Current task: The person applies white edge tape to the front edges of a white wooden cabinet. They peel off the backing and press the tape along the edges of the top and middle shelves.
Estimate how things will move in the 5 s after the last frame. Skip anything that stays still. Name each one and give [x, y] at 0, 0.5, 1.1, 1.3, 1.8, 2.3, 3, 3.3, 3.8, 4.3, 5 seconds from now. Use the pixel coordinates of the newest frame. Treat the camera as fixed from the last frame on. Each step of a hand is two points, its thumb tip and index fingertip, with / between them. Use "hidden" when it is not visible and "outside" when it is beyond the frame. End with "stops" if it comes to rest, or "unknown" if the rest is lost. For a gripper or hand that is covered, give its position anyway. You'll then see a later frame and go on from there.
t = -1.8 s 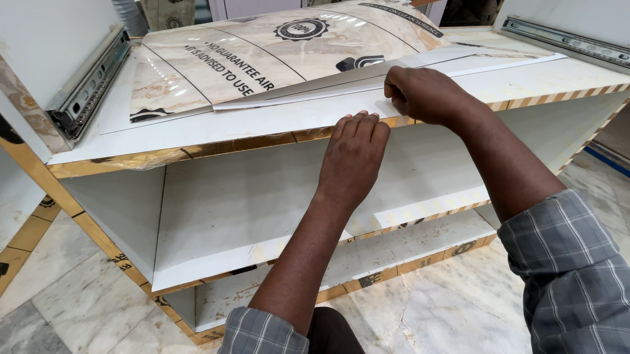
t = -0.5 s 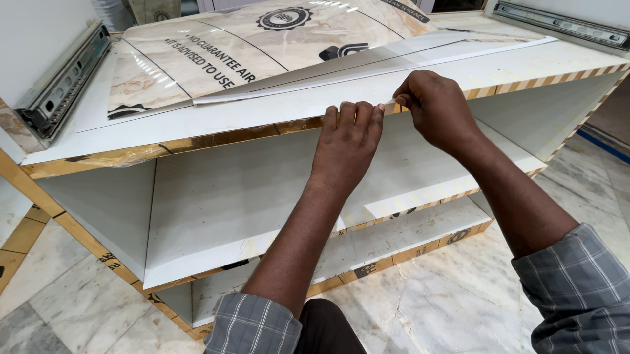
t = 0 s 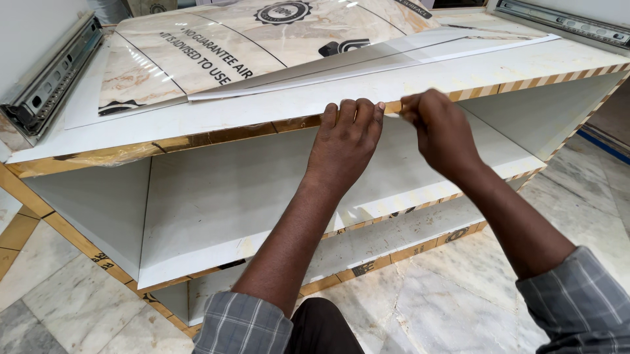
ball of wadded white tape: hidden hidden [293, 194] [263, 223] [258, 252] [244, 254] [253, 274] [258, 279] [251, 284] [328, 216] hidden
strip of white tape: [392, 115] [376, 126] [359, 138] [330, 186] [284, 243] [269, 255] hidden hidden hidden hidden hidden
left hand: [357, 129]/[376, 102] [356, 130]/[370, 103] [312, 193]/[299, 187] [275, 226]/[269, 202] [277, 280]/[261, 230] [255, 260]/[248, 231] [233, 258]/[260, 253] [243, 267]/[250, 260] [268, 288]/[267, 272] [359, 209]/[336, 214] [370, 135]/[381, 106]
right hand: [410, 111]/[414, 114] [376, 126]/[373, 105] [349, 162]/[345, 151] [319, 195]/[321, 190] [293, 241]/[293, 237] [281, 254]/[284, 250] [266, 279]/[269, 263] [265, 291]/[270, 269] [261, 293]/[260, 287] [438, 112]/[419, 111] [414, 82]/[407, 83]

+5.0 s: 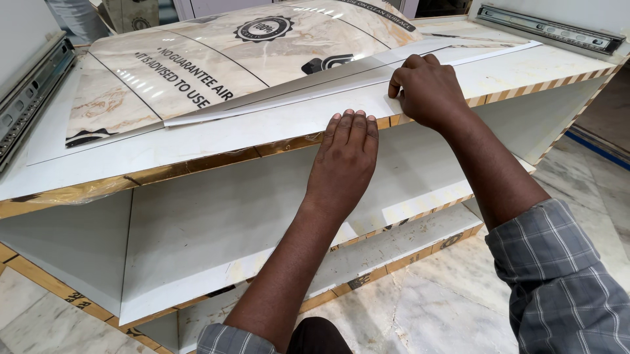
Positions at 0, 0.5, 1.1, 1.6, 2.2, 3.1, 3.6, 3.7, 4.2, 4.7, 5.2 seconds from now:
ball of wadded white tape: hidden hidden hidden hidden hidden hidden hidden [268, 233] [277, 268] [277, 257] [281, 261]
strip of white tape: [395, 111] [394, 111] [399, 109] [404, 108] [401, 108] [340, 197] [309, 242] [316, 235] [281, 259] [293, 258] [299, 261]
left hand: [360, 149]/[368, 119] [362, 146]/[369, 119] [364, 146]/[371, 119] [364, 144]/[372, 117] [368, 149]/[389, 114] [368, 148]/[393, 109] [308, 198]/[310, 189] [258, 209]/[281, 213] [237, 260]/[286, 236] [283, 254]/[282, 232] [258, 256]/[281, 245]
right hand: [400, 93]/[394, 95] [400, 94]/[395, 101] [399, 98]/[393, 96] [402, 97]/[405, 95] [401, 104]/[399, 99] [384, 152]/[384, 144] [308, 230]/[313, 225] [325, 233]/[330, 237] [300, 251]/[302, 259] [302, 251]/[306, 258] [293, 264]/[297, 257]

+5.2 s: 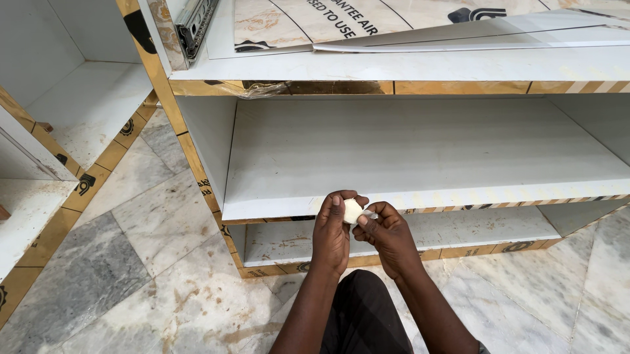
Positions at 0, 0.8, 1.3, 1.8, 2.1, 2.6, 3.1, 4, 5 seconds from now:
ball of wadded white tape: [351, 210] [368, 224] [375, 245] [374, 242] [369, 244] [324, 246] [322, 243] [320, 240] [315, 239]
left hand: [334, 198]/[354, 196] [368, 229]/[365, 218] [368, 242]/[370, 233] [365, 239]/[367, 218] [357, 228]/[372, 220] [312, 224]/[326, 236] [312, 224]/[321, 222] [306, 222]/[318, 221] [301, 219]/[315, 218]
right hand: [361, 216]/[364, 212] [368, 238]/[380, 235] [375, 251]/[378, 237] [369, 248]/[370, 234] [367, 231]/[365, 227] [342, 204]/[333, 201] [333, 199]/[328, 195] [326, 198]/[329, 199] [327, 217]/[325, 212]

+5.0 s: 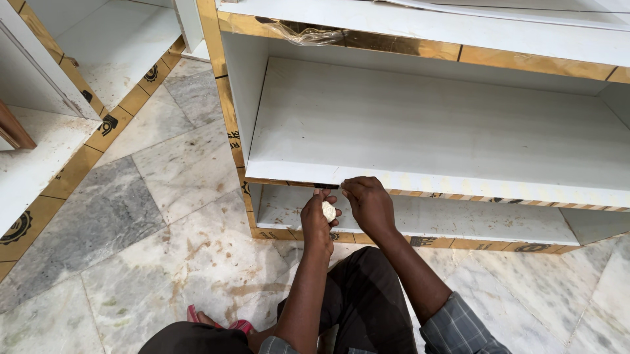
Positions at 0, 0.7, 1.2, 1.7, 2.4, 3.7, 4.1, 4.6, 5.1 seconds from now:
ball of wadded white tape: [329, 210] [321, 215] [326, 215] [339, 221] [354, 235] [363, 236] [350, 228] stops
strip of white tape: [341, 187] [347, 204] [352, 216] [353, 214] hidden hidden hidden hidden hidden
left hand: [318, 188]/[331, 190] [308, 195]/[325, 195] [315, 203]/[328, 200] [345, 224]/[344, 204] [347, 222]/[354, 209] [374, 235]/[364, 227] [370, 230]/[356, 219] [349, 211]/[359, 220] [346, 215]/[357, 206]
right hand: [345, 190]/[343, 185] [329, 217]/[324, 194] [366, 227]/[363, 225] [362, 225]/[358, 222] [366, 228]/[373, 218] [379, 181]/[376, 174] [370, 175]/[369, 173] [369, 175]/[368, 170] [368, 171]/[369, 168]

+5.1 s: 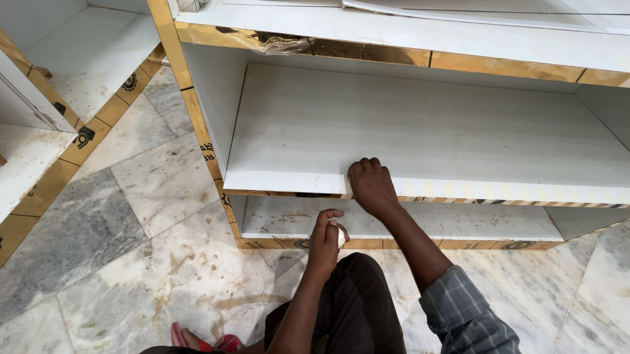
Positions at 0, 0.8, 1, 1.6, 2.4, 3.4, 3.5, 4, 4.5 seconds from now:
ball of wadded white tape: [340, 237] [327, 228] [331, 234] [331, 220] [330, 220] [328, 223] [326, 222] [333, 227] [332, 226]
strip of white tape: [348, 186] [349, 184] [347, 190] [345, 196] [321, 267] [339, 226] [338, 228] [349, 233] [349, 231]
left hand: [333, 221]/[343, 212] [337, 221]/[338, 217] [335, 221]/[339, 220] [339, 219]/[331, 194] [327, 219]/[331, 205] [320, 215]/[326, 210] stops
right hand: [353, 176]/[354, 173] [356, 168]/[358, 168] [344, 181]/[348, 170] [348, 199]/[346, 193] [321, 257]/[323, 248] [353, 233]/[349, 234] [351, 234]/[346, 235] [340, 231]/[339, 228] [344, 228]/[339, 226]

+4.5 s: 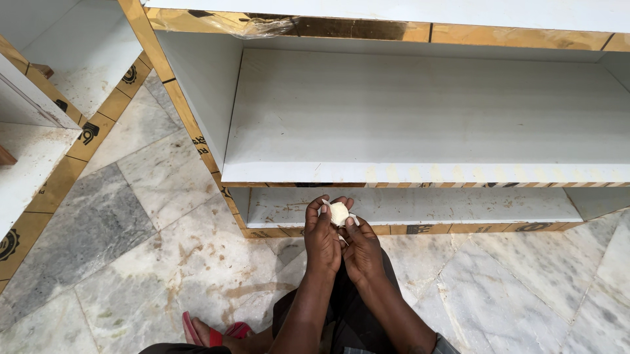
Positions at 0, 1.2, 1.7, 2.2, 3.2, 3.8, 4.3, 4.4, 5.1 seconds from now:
ball of wadded white tape: [338, 213] [334, 224] [343, 223] [332, 229] [332, 223] [345, 211] [347, 211] [352, 211] [353, 211]
strip of white tape: [370, 176] [370, 176] [370, 176] [370, 176] [373, 177] [370, 175] [372, 173] [371, 177] [369, 191]
left hand: [326, 206]/[328, 198] [313, 204]/[335, 217] [329, 203]/[348, 216] [328, 200]/[336, 225] [346, 208]/[345, 230] [354, 208]/[353, 198] [355, 209]/[350, 188] [360, 209]/[353, 185] [350, 202]/[354, 187]
right hand: [349, 215]/[344, 213] [347, 228]/[344, 223] [347, 232]/[350, 227] [385, 184]/[377, 182] [383, 167]/[378, 164] [374, 165]/[378, 163] [365, 183]/[373, 152] [368, 179]/[370, 166] [370, 206]/[369, 199]

